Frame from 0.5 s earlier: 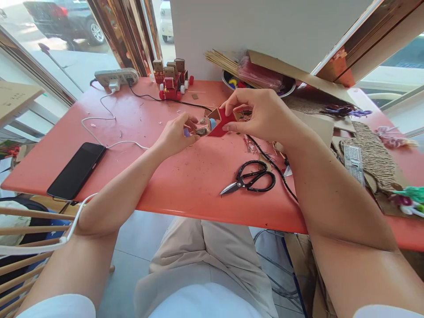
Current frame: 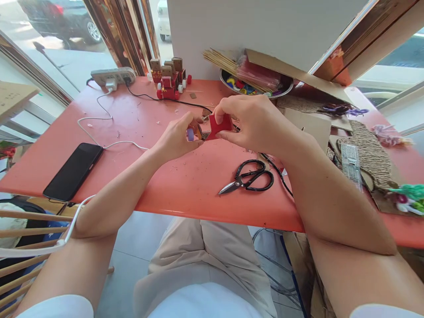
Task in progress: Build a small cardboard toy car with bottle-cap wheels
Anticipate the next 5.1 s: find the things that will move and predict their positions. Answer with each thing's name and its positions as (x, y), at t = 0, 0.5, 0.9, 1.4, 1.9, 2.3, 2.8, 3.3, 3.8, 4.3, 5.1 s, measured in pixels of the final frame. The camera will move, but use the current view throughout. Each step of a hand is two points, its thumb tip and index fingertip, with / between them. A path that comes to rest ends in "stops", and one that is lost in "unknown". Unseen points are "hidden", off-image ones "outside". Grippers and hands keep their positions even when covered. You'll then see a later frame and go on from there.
red and yellow cardboard car body: (219, 126) (216, 128) (214, 123) (214, 125) (213, 125) (212, 125) (212, 125) (212, 123) (213, 125) (214, 124) (201, 118)
cardboard axle assembly with blue bottle-cap wheels: (199, 133) (200, 128) (202, 118) (199, 121) (197, 122) (196, 123) (196, 123) (196, 124) (198, 124) (200, 121) (212, 116)
left hand: (199, 143)/(200, 126) (208, 142)/(201, 118) (209, 128)/(201, 114) (205, 118)/(206, 123) (209, 122)/(207, 123) (207, 120)/(206, 123) (209, 120)/(205, 123) (209, 121)/(206, 123) (213, 124)/(206, 127) (214, 124)/(206, 119) (198, 119)/(194, 107)
right hand: (216, 134)/(219, 129) (209, 136)/(217, 126) (209, 131)/(214, 121) (211, 130)/(211, 121) (210, 132)/(213, 123) (209, 131)/(207, 122) (207, 132)/(206, 124) (206, 131)/(207, 125) (208, 133)/(209, 128) (207, 133)/(209, 123) (203, 132)/(197, 95)

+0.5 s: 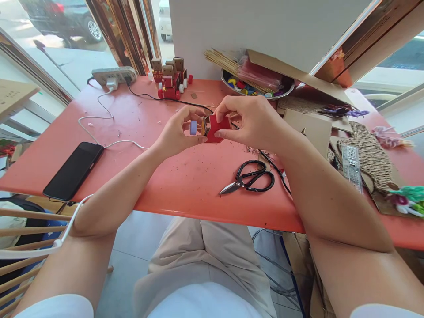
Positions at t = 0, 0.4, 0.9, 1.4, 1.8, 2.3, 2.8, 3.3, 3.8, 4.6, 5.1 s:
red and yellow cardboard car body: (217, 128) (215, 123) (216, 125) (215, 125) (214, 125) (213, 125) (213, 123) (214, 125) (215, 124) (202, 118) (199, 118)
cardboard axle assembly with blue bottle-cap wheels: (201, 128) (203, 118) (201, 121) (199, 122) (198, 123) (197, 123) (198, 124) (199, 124) (201, 121) (214, 116) (209, 117)
left hand: (209, 142)/(203, 118) (210, 128)/(202, 114) (207, 118)/(207, 123) (210, 122)/(208, 123) (208, 120)/(207, 123) (210, 120)/(207, 123) (210, 121)/(207, 124) (214, 124)/(208, 127) (216, 125)/(207, 119) (200, 119)/(195, 107) (200, 130)/(196, 109)
right hand: (210, 136)/(219, 126) (210, 131)/(216, 121) (212, 130)/(212, 122) (211, 132)/(215, 124) (210, 131)/(208, 122) (208, 132)/(207, 125) (207, 131)/(208, 125) (209, 134)/(210, 128) (208, 133)/(210, 123) (204, 132)/(198, 95) (206, 131)/(198, 98)

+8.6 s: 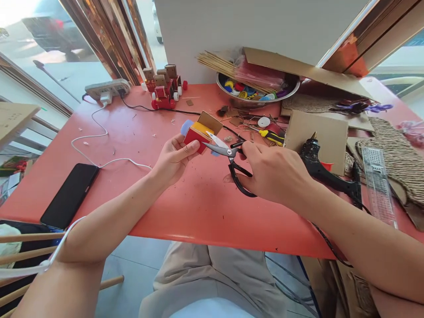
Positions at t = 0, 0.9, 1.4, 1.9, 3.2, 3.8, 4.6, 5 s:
red and yellow cardboard car body: (199, 135) (204, 139) (205, 139) (208, 145) (202, 138) (210, 147) stops
cardboard axle assembly with blue bottle-cap wheels: (201, 140) (205, 143) (206, 144) (210, 149) (205, 144) (212, 153) stops
black-handled scissors: (237, 158) (236, 160) (237, 159) (237, 160) (252, 158) (243, 165) stops
left hand: (203, 140)/(197, 137) (215, 154)/(199, 146) (218, 156)/(202, 144) (221, 158)/(209, 144) (209, 152)/(199, 135) (214, 163)/(205, 146) (211, 159)/(206, 144) (211, 159)/(208, 146)
right hand: (224, 166)/(236, 156) (225, 165)/(242, 159) (227, 163)/(243, 160) (222, 163)/(241, 163) (234, 165)/(250, 166) (227, 170)/(239, 166) (225, 170)/(240, 164) (222, 169)/(239, 166)

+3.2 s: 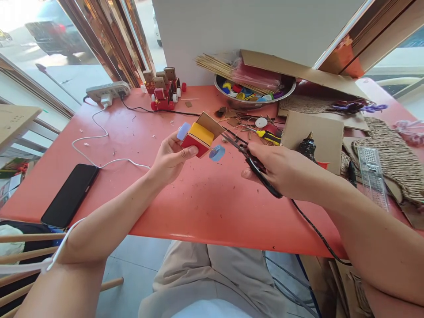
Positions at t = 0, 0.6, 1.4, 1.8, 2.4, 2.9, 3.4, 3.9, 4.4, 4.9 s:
red and yellow cardboard car body: (199, 138) (207, 147) (207, 147) (206, 147) (210, 152) (211, 153) (210, 152) (190, 150) (195, 151) (194, 153)
cardboard axle assembly with blue bottle-cap wheels: (202, 144) (210, 152) (210, 153) (209, 153) (213, 156) (213, 157) (211, 155) (198, 147) (196, 155) (194, 156)
black-handled scissors: (250, 158) (243, 165) (242, 165) (243, 164) (240, 164) (238, 164) (247, 156) (238, 169) (237, 170) (235, 173)
left hand: (206, 152)/(197, 136) (211, 162)/(203, 145) (208, 158)/(204, 144) (208, 158)/(205, 146) (217, 172)/(206, 154) (218, 176)/(208, 154) (214, 165)/(205, 153) (191, 161)/(187, 143) (193, 162)/(199, 146) (195, 160)/(198, 142)
right hand: (232, 165)/(248, 166) (226, 170)/(238, 166) (224, 170)/(239, 164) (220, 169)/(237, 166) (227, 166)/(236, 165) (230, 168)/(236, 166) (228, 157)/(237, 164) (235, 170)/(245, 171) (240, 174)/(244, 166) (240, 176)/(242, 166)

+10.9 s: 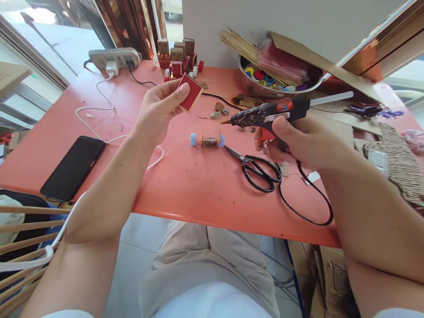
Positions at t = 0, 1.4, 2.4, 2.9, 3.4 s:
black hot glue gun: (272, 113) (258, 124) (261, 128) (260, 129) (256, 133)
right hand: (246, 120)/(258, 143) (245, 128)/(257, 152) (244, 131)/(265, 152) (244, 135)/(267, 156) (240, 138)/(262, 150)

